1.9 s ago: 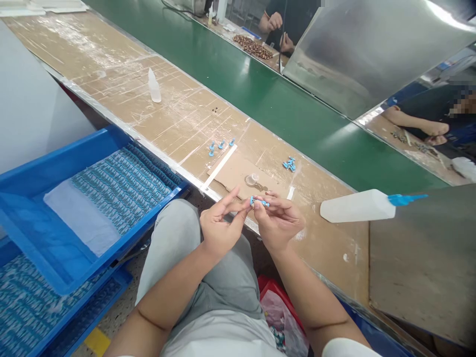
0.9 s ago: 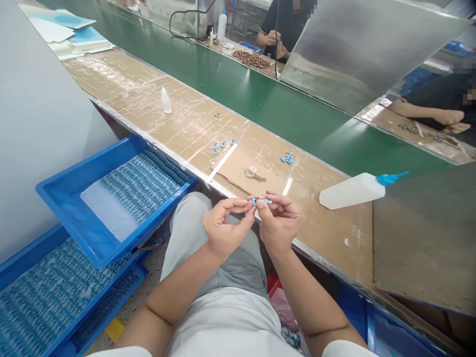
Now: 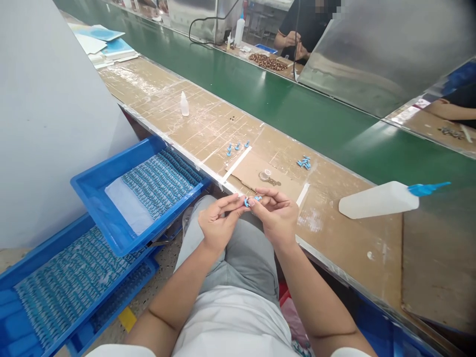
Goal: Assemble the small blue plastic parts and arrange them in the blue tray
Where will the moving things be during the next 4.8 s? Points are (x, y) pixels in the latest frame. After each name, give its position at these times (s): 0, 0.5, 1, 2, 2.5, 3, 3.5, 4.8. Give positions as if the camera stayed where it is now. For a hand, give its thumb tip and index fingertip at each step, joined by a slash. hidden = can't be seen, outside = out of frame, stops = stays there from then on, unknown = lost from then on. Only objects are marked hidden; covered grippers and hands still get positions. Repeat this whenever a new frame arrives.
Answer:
small blue plastic part: (251, 200) (237, 198) (219, 185) (229, 153) hidden hidden hidden hidden
bunch of small blue plastic parts: (237, 148) (237, 148) (237, 148) (237, 148) (234, 149) (233, 146) (232, 151) (136, 208)
left hand: (246, 208)/(237, 195) (232, 206)/(221, 191) (215, 193)/(204, 181) (202, 207)/(205, 201) (202, 207)/(206, 201) (204, 209)/(208, 203) (203, 210)/(207, 204) (129, 206)/(135, 205)
right hand: (250, 200)/(256, 191) (237, 198)/(243, 186) (218, 186)/(226, 181) (231, 154)/(240, 147) (224, 149)/(245, 140) (225, 146)/(231, 148) (228, 147)/(234, 148) (128, 212)/(126, 211)

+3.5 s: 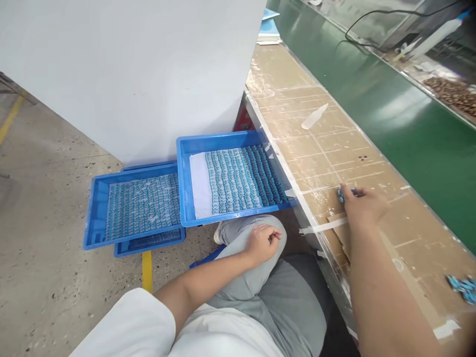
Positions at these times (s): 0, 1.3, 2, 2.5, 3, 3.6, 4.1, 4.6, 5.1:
bunch of small blue plastic parts: (343, 194) (219, 197) (204, 199) hidden hidden hidden hidden hidden hidden
left hand: (273, 238)/(282, 237) (213, 190)/(219, 193) (217, 194)/(216, 189) (213, 195)/(214, 193) (213, 202)/(214, 199) (212, 200)/(212, 202) (212, 214)/(211, 214) (217, 213)/(215, 211) unknown
right hand: (344, 187)/(349, 192) (214, 198)/(213, 196) (219, 187)/(219, 193) (216, 191)/(215, 194) (214, 201)/(216, 203) (218, 212)/(219, 214) (219, 214)/(218, 213) (219, 213)/(220, 210) (221, 208)/(223, 206)

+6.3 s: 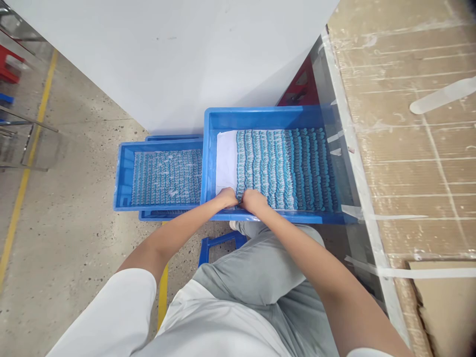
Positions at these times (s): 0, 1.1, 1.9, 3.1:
left hand: (240, 203)/(234, 203) (235, 209)/(233, 210) (236, 211)/(232, 210) (235, 182)/(239, 187)
right hand: (242, 205)/(244, 200) (242, 203)/(245, 201) (238, 204)/(242, 204) (256, 185)/(255, 184)

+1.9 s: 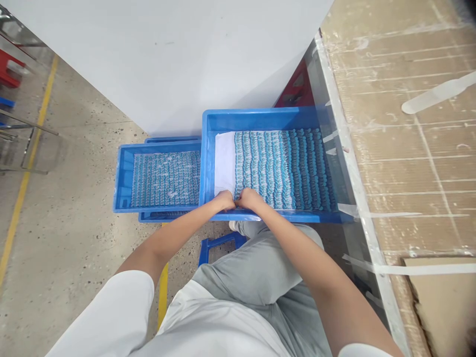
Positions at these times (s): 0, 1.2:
left hand: (234, 211)/(231, 211) (233, 183)/(238, 187)
right hand: (236, 205)/(240, 205) (254, 186)/(253, 184)

